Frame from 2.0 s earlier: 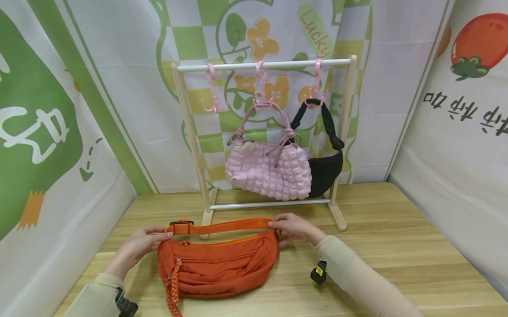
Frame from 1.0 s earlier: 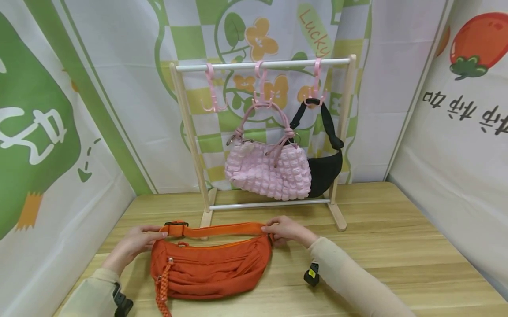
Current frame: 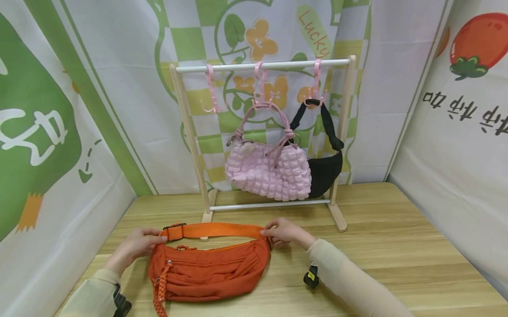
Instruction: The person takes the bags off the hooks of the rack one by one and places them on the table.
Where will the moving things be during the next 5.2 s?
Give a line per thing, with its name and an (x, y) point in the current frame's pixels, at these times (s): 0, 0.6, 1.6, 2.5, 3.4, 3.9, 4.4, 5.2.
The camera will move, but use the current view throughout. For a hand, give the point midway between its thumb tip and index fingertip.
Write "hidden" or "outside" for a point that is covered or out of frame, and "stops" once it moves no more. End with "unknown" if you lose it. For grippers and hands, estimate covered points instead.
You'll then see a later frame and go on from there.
left hand: (159, 235) (159, 236) (159, 232) (170, 217) (188, 197) (193, 189) (197, 179) (214, 163)
right hand: (255, 231) (255, 233) (260, 226) (269, 212) (279, 194) (282, 183) (286, 176) (290, 161)

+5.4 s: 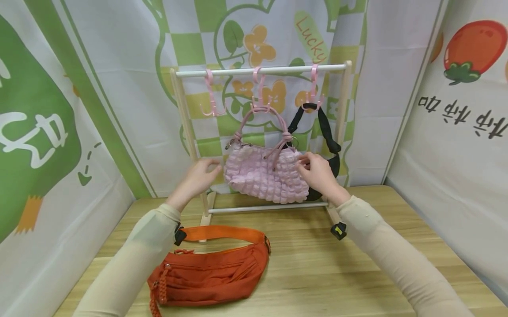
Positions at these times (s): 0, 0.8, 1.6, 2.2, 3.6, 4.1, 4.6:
left hand: (216, 163) (225, 150) (230, 136) (232, 122) (239, 84) (246, 79) (252, 76)
right hand: (289, 161) (291, 152) (288, 141) (287, 135) (279, 128) stops

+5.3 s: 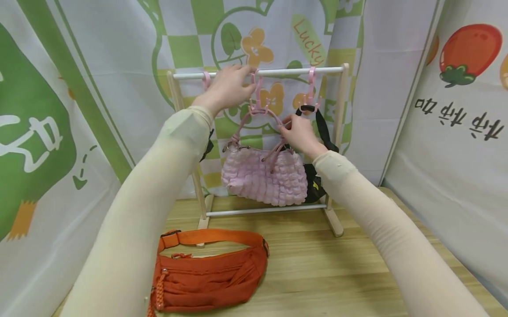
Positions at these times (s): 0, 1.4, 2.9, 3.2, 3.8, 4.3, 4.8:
pink quilted handbag: (264, 177) (264, 177) (269, 176) (271, 175) (273, 172) (274, 169) (273, 166)
right hand: (273, 125) (271, 130) (275, 123) (276, 121) (274, 114) (274, 109) (275, 104)

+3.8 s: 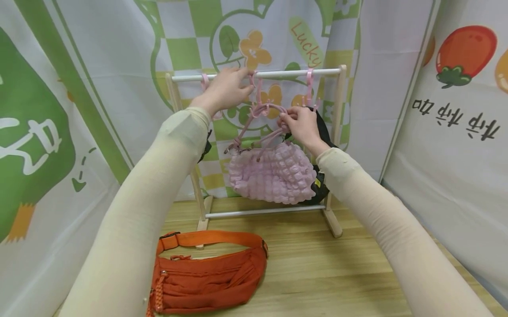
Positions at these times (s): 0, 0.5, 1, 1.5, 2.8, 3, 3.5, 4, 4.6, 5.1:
pink quilted handbag: (271, 173) (272, 170) (271, 167) (269, 166) (271, 171) (273, 173) (278, 176) (281, 181) (284, 186) (285, 189)
right hand: (272, 116) (272, 111) (273, 105) (273, 102) (274, 102) (276, 104) (279, 106) (283, 111) (286, 117) (288, 121)

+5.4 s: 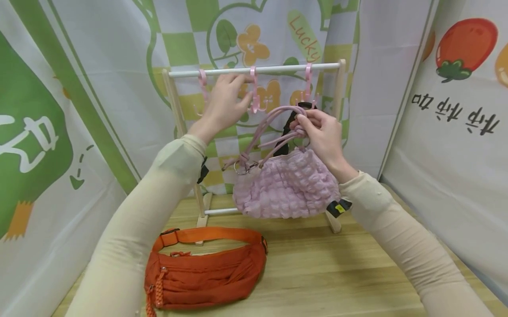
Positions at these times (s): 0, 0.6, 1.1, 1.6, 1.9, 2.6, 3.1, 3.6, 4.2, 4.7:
pink quilted handbag: (286, 186) (288, 188) (289, 190) (290, 193) (291, 194) (293, 197) (289, 197) (290, 200) (283, 200) (279, 202)
left hand: (247, 90) (249, 101) (250, 116) (258, 134) (261, 140) (263, 152) (260, 149) (256, 148) (252, 148) (250, 152)
right hand: (289, 118) (293, 119) (295, 123) (296, 124) (297, 125) (300, 129) (302, 132) (302, 134) (302, 138) (303, 141)

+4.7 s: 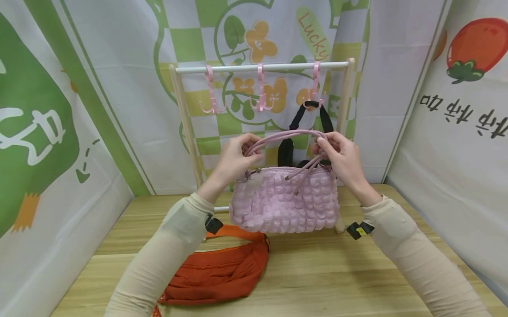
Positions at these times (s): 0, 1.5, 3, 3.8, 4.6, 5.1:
left hand: (256, 150) (245, 149) (238, 159) (236, 164) (236, 172) (236, 167)
right hand: (310, 141) (304, 158) (312, 155) (314, 160) (318, 161) (320, 162)

